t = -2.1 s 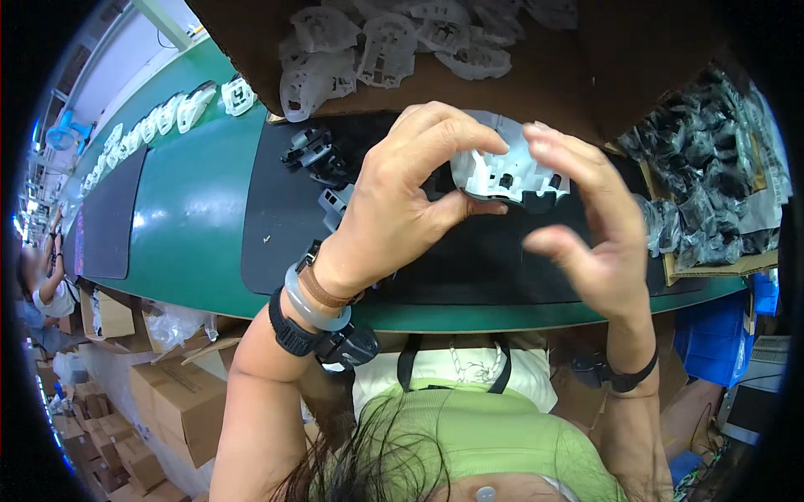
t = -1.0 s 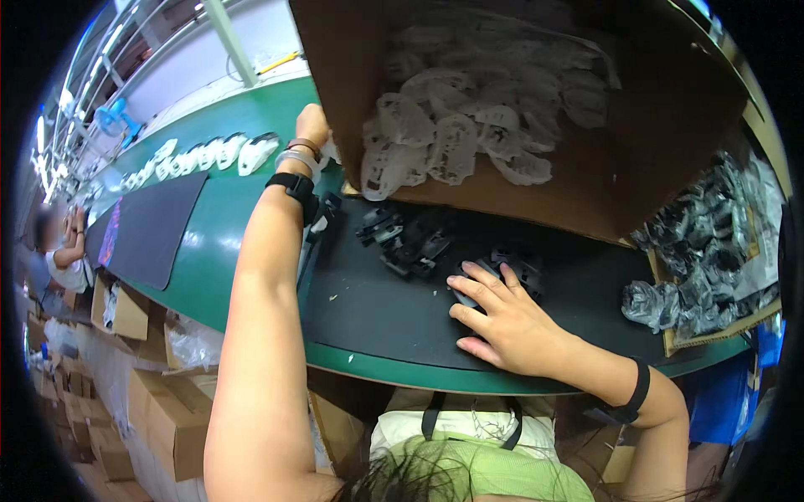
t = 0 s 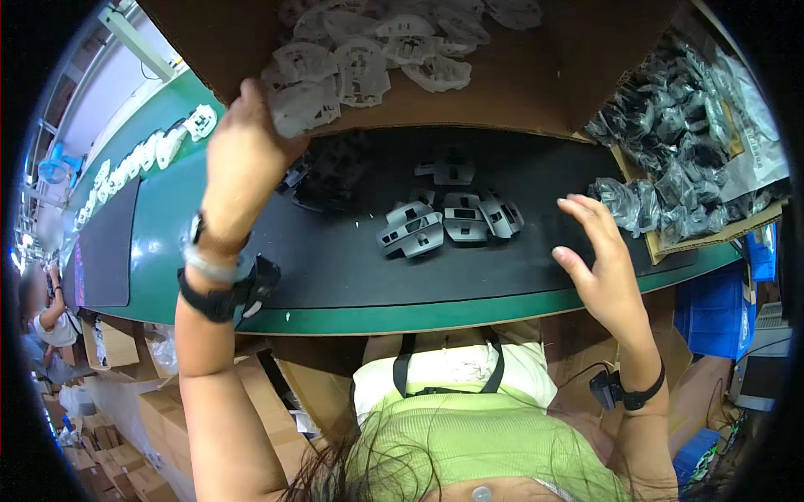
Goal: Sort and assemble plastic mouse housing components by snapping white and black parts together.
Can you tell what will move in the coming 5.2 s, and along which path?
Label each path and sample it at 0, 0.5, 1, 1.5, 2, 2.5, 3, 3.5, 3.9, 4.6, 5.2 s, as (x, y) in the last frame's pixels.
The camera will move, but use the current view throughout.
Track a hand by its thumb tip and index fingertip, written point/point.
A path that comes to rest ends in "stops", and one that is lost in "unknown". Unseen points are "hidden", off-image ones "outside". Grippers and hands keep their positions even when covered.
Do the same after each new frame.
white plastic mouse shell: (303, 107) (241, 174) (450, 179) (422, 166) (425, 172) (477, 165) (477, 168) (292, 174) hidden hidden (219, 103)
black plastic mouse cover: (508, 209) (539, 217) (470, 132) (460, 163) (449, 167) (484, 180) (500, 205) (284, 181) hidden hidden hidden
left hand: (296, 134)/(261, 88) (246, 147)/(267, 127) (476, 183)/(468, 136) (461, 199)/(442, 127) (452, 202)/(437, 161) (466, 216)/(447, 137) (473, 226)/(466, 151) (259, 166)/(266, 153) (223, 90)/(217, 89) (264, 112)/(267, 102) (313, 89)/(327, 65)
right hand: (559, 253)/(563, 207) (541, 240)/(547, 198) (485, 142)/(482, 90) (474, 174)/(481, 112) (483, 180)/(474, 138) (463, 205)/(496, 148) (509, 237)/(498, 174) (552, 207)/(554, 150) (559, 252)/(557, 222) (540, 289)/(539, 265) (462, 182)/(480, 149)

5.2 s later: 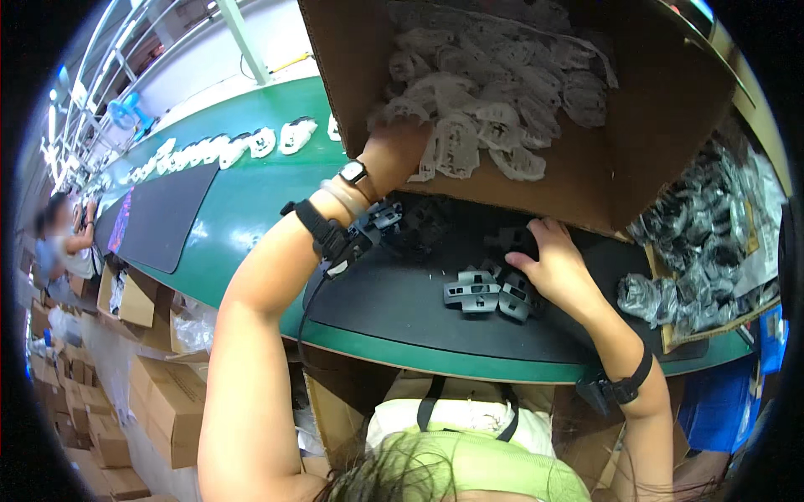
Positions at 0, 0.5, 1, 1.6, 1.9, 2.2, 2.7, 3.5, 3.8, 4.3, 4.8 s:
white plastic mouse shell: (422, 157) (468, 181) (446, 208) (448, 179) (418, 176) (409, 234) (513, 246) (506, 227) (492, 217) (523, 225) (523, 231)
black plastic mouse cover: (513, 241) (552, 237) (475, 390) (504, 404) (512, 408) (520, 411) (560, 250) (527, 240) (498, 226) (530, 233) (542, 253)
left hand: (408, 146)/(423, 129) (479, 183)/(476, 156) (446, 180)/(454, 174) (450, 178)/(440, 149) (408, 163)/(395, 137) (406, 227)/(392, 188) (522, 255)/(510, 199) (533, 303)/(501, 183) (511, 246)/(509, 208) (514, 262)/(509, 204) (516, 267)/(518, 218)
right hand: (513, 253)/(532, 228) (548, 264)/(554, 215) (519, 316)/(521, 288) (445, 366)/(445, 357) (473, 372)/(475, 355) (522, 422)/(515, 393) (543, 296)/(601, 215) (545, 244)/(542, 210) (525, 228)/(530, 180) (515, 267)/(541, 218) (542, 261)/(543, 229)

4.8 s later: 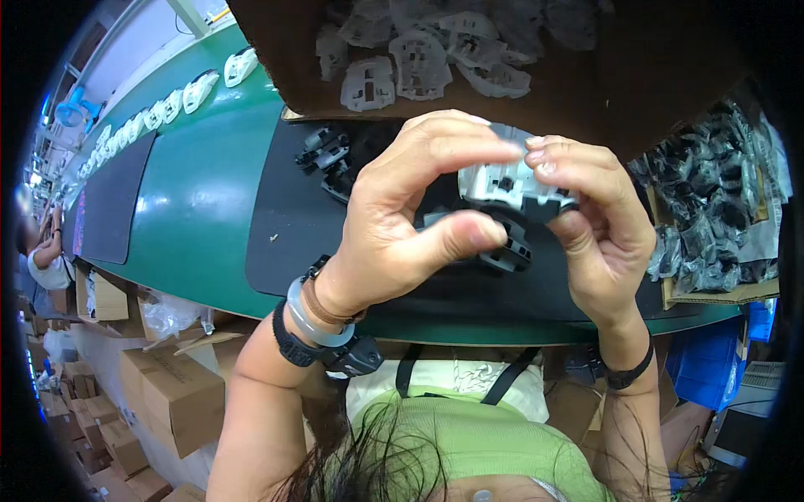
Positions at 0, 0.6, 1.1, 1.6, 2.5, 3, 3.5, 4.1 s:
white plastic mouse shell: (513, 176) (224, 98) (237, 69) stops
black plastic mouse cover: (540, 208) (222, 85) hidden hidden hidden hidden hidden hidden
white plastic mouse shell: (368, 84) (368, 84) (368, 84) (344, 108) (464, 131) (422, 169) (465, 149) (493, 184)
black plastic mouse cover: (509, 248) (509, 248) (509, 248) (523, 242) (482, 165) (449, 179) (473, 175) (517, 202)
left hand: (499, 225)/(501, 152) (206, 61)/(215, 67) (309, 83)/(344, 64) (326, 90)/(376, 86) (440, 190)/(463, 83) (467, 202)/(451, 147) (480, 214)/(468, 118) (486, 222)/(486, 144)
right hand: (540, 220)/(541, 170) (601, 227)/(606, 191) (539, 256)/(549, 215) (534, 242)/(530, 236) (518, 180)/(516, 174) (506, 181)/(522, 159) (476, 241)/(507, 150) (531, 217)/(529, 155)

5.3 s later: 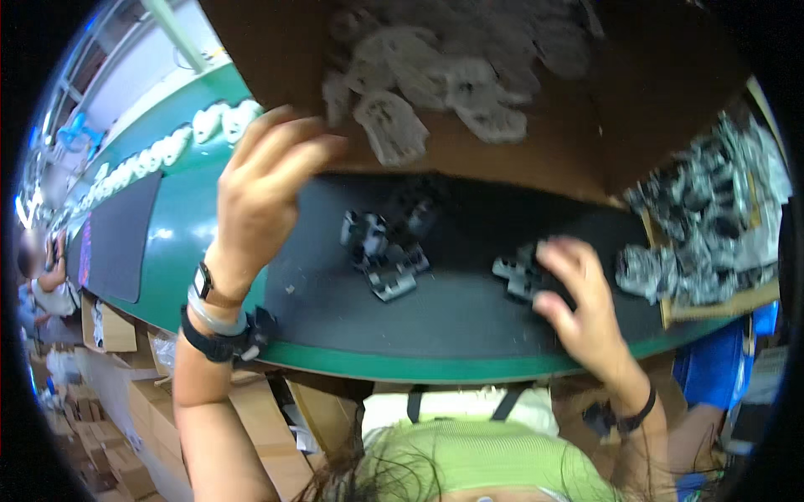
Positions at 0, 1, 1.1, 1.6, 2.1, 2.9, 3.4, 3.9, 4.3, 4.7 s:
white plastic mouse shell: (391, 127) (471, 224) (455, 215) (480, 212) (499, 188) (500, 227) (393, 255) (369, 259) (302, 184) (255, 129)
black plastic mouse cover: (524, 272) (495, 228) (488, 212) (492, 218) (507, 204) (518, 255) (437, 296) (362, 254) hidden hidden
white plastic mouse shell: hidden hidden hidden hidden hidden hidden hidden (321, 98) (321, 98) (334, 111)
left hand: (305, 141)/(327, 121) (518, 262)/(499, 188) (497, 240)/(481, 186) (490, 249)/(481, 184) (480, 245)/(473, 180) (477, 270)/(483, 197) (419, 327)/(394, 243) (299, 222)/(326, 218) (259, 102)/(251, 97) (393, 86)/(407, 48)
right hand: (536, 303)/(547, 251) (522, 199)/(510, 148) (522, 203)/(530, 150) (499, 264)/(518, 169) (504, 244)/(532, 174) (523, 272)/(524, 210) (449, 316)/(444, 256) (468, 307)/(468, 229) (521, 311)/(516, 261) (504, 50)/(511, 38)

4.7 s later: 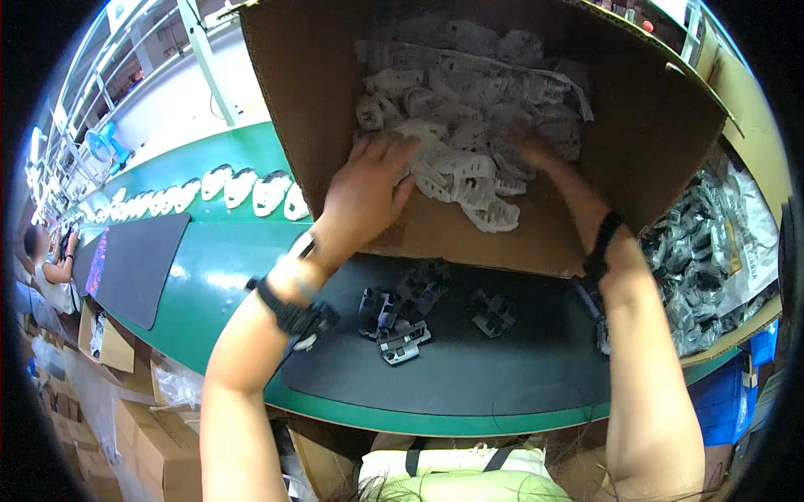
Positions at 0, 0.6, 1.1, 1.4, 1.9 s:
white plastic mouse shell: (346, 202) (362, 221) (336, 230) (340, 249) (439, 287)
black plastic mouse cover: (492, 314) (492, 314) (517, 325) (505, 286) (516, 294)
white plastic mouse shell: (491, 213) (474, 248) (470, 299) stops
left hand: (395, 182)/(407, 149) (368, 241)/(366, 183) (345, 253)/(327, 212) (352, 269)/(336, 199) (449, 304)/(451, 236)
right hand: (492, 137)/(499, 124) (479, 173)/(491, 153) (520, 335)/(518, 317) (519, 278)/(513, 257) (520, 280)/(512, 260)

